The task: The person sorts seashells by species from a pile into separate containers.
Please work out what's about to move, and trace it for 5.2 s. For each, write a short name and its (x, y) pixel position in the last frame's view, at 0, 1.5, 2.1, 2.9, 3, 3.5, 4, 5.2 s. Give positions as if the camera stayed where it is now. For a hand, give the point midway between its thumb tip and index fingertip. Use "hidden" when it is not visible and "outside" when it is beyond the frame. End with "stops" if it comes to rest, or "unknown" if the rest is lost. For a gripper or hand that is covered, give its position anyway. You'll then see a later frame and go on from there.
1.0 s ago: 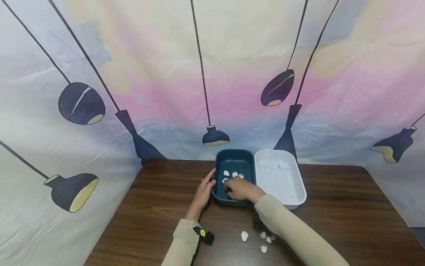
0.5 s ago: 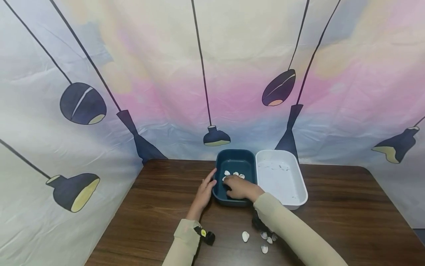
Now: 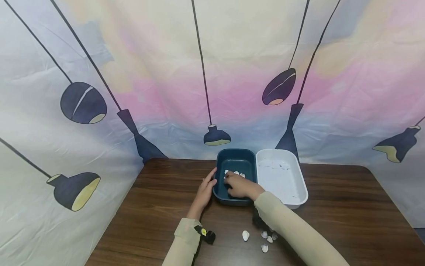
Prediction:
right hand: (220, 187) (236, 220) (237, 244) (239, 244) (238, 244) (236, 246) (234, 249) (233, 211)

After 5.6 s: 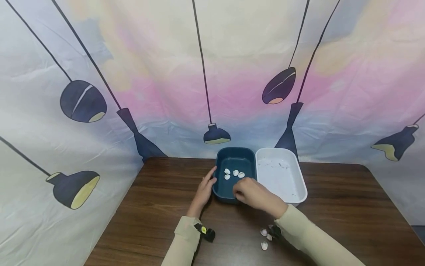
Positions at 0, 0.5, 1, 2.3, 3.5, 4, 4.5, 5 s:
right hand: (230, 197) (230, 194) (228, 193) (227, 185) (243, 186) (245, 201) (249, 217) (256, 233)

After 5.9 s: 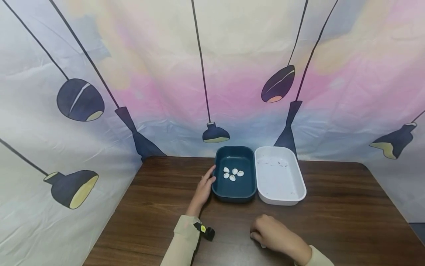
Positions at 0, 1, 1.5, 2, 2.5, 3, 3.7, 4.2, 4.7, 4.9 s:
small purplish seashell: hidden hidden hidden hidden hidden (269, 183) hidden hidden (264, 171) (264, 170)
right hand: (247, 239) (246, 235) (248, 234) (255, 225) (260, 207) (264, 185) (261, 182) (260, 176) stops

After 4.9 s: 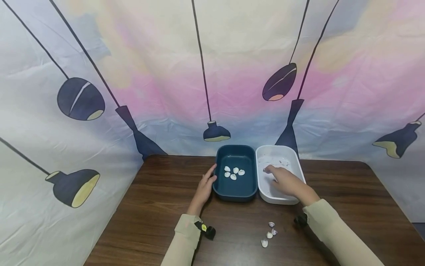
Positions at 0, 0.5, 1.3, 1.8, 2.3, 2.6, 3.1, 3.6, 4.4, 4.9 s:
right hand: (263, 176) (266, 186) (263, 214) (266, 231) (263, 227) (263, 227) (262, 228) (261, 228) (263, 230) (264, 227)

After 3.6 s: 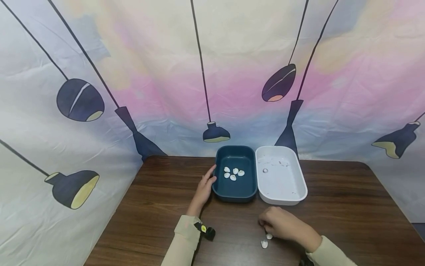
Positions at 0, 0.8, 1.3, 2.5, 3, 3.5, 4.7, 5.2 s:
right hand: (260, 229) (263, 230) (264, 228) (268, 194) (268, 189) (268, 189) (270, 174) (267, 186)

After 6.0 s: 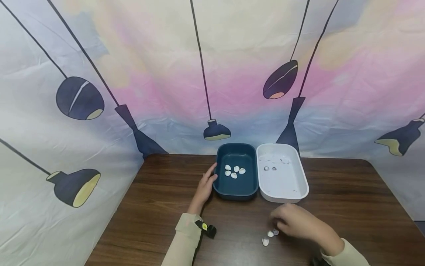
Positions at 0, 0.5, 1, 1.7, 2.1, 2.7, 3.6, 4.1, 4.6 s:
right hand: (271, 225) (271, 231) (270, 229) (270, 228) (270, 227) (269, 226) (272, 211) (272, 193) (275, 189)

